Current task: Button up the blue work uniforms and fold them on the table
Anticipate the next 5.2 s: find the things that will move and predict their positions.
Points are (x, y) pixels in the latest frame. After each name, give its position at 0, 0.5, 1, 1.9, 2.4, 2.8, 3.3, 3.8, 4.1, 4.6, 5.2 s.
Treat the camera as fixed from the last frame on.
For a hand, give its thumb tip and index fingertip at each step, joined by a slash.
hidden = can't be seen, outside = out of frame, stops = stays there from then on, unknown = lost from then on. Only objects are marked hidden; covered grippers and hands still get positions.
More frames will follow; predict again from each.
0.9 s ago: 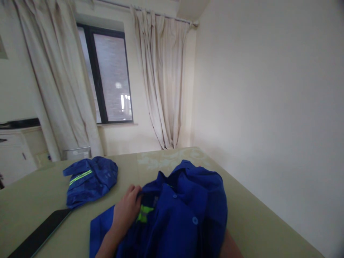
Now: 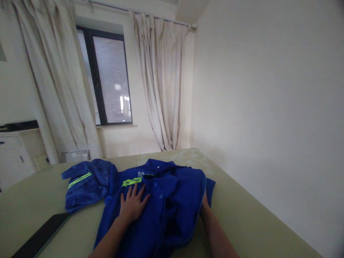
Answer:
blue short-sleeved work shirt with reflective stripes: (159, 204) (158, 203) (161, 196) (168, 197) (171, 204) (172, 212) (163, 197) (166, 195) (167, 194) (161, 190) (162, 187)
left hand: (149, 197)/(145, 187) (143, 193)/(138, 185) (146, 191)/(141, 184) (156, 252)/(163, 231) (116, 193)/(127, 192) (159, 242)/(156, 220) (151, 209)/(151, 196) (155, 223)/(155, 204) (157, 223)/(156, 204) (157, 220)/(155, 202) (161, 213)/(165, 200)

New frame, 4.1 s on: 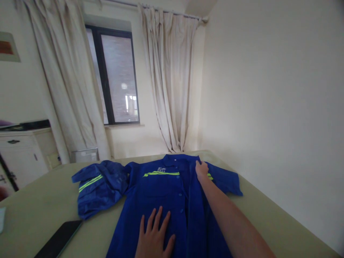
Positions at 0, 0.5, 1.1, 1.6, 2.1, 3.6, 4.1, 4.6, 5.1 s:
blue short-sleeved work shirt with reflective stripes: (180, 200) (175, 198) (176, 194) (169, 190) (172, 194) stops
left hand: (173, 235)/(170, 212) (173, 232)/(169, 211) (178, 225)/(180, 209) (161, 203)/(164, 197) (181, 243)/(181, 223) (171, 229)/(174, 230) (174, 225)/(172, 229) (173, 225)/(171, 227) (172, 227)/(173, 227)
right hand: (191, 162)/(193, 162) (185, 198)/(183, 188) (189, 193)/(186, 191) (184, 212)/(184, 211) (198, 205)/(195, 194) (181, 223)/(170, 225) (181, 223)/(170, 225) (172, 227)/(171, 226) (175, 226)/(170, 225)

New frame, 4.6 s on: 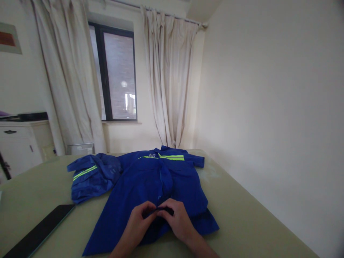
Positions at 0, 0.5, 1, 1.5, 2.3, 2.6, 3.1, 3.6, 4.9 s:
left hand: (159, 211)/(157, 213) (158, 212)/(159, 213) (158, 213)/(158, 212) (157, 214)/(160, 205) (155, 213)/(160, 210) (155, 213)/(160, 212) (152, 215)/(156, 209) (156, 215)/(161, 211) (152, 233)/(151, 237)
right hand: (158, 212)/(157, 211) (161, 211)/(157, 210) (161, 212)/(159, 210) (162, 212)/(160, 212) (161, 212)/(161, 215) (162, 212)/(161, 215) (163, 212)/(163, 215) (164, 212)/(163, 213) (161, 220)/(157, 215)

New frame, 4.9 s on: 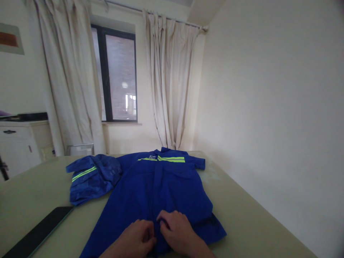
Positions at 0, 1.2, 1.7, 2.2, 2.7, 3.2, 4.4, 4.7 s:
blue short-sleeved work shirt with reflective stripes: (159, 188) (161, 189) (161, 191) (161, 196) stops
left hand: (152, 236)/(151, 240) (148, 226)/(156, 224) (157, 213)/(163, 206) (160, 218)/(161, 220) (158, 213)/(162, 217) (158, 216)/(164, 216) (158, 219)/(165, 219) (158, 220)/(164, 219)
right hand: (162, 223)/(157, 218) (172, 212)/(168, 202) (170, 213)/(165, 201) (167, 213)/(165, 211) (166, 211)/(165, 211) (166, 216)/(164, 216) (165, 221)/(162, 218) (164, 219)/(162, 217)

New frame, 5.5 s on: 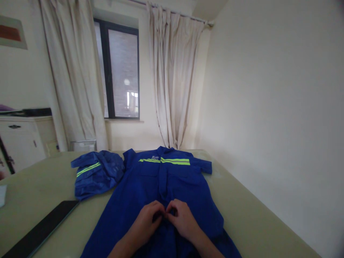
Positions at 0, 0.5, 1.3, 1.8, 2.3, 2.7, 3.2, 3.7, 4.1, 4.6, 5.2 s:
left hand: (160, 218)/(166, 218) (160, 213)/(163, 213) (163, 210)/(161, 208) (162, 211)/(162, 214) (162, 213)/(163, 216) (160, 215)/(160, 218) (159, 214)/(166, 212) (161, 209)/(164, 213) (161, 209)/(163, 199) (157, 212)/(160, 215) (160, 203)/(166, 202)
right hand: (168, 215)/(166, 214) (167, 216)/(164, 212) (168, 207)/(167, 208) (168, 209)/(165, 209) (167, 207)/(165, 211) (166, 210)/(165, 212) (166, 208)/(166, 212) (166, 207)/(164, 211) (168, 200)/(165, 203) (175, 207)/(166, 198) (166, 200)/(171, 198)

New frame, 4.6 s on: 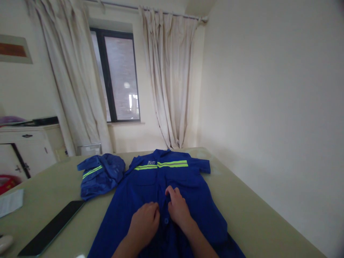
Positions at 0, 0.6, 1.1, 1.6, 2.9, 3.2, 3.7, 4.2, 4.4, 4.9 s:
left hand: (156, 209)/(160, 211) (159, 201)/(166, 199) (165, 200)/(168, 199) (162, 197)/(166, 198) (162, 197)/(166, 198) (161, 195)/(165, 197) (160, 195)/(164, 195) (163, 195)/(164, 194) (161, 196)/(165, 194) (162, 196)/(166, 197)
right hand: (173, 203)/(166, 196) (166, 197)/(170, 195) (172, 199)/(171, 197) (172, 195)/(171, 198) (171, 198)/(166, 197) (169, 192)/(165, 197) (167, 199)/(165, 197) stops

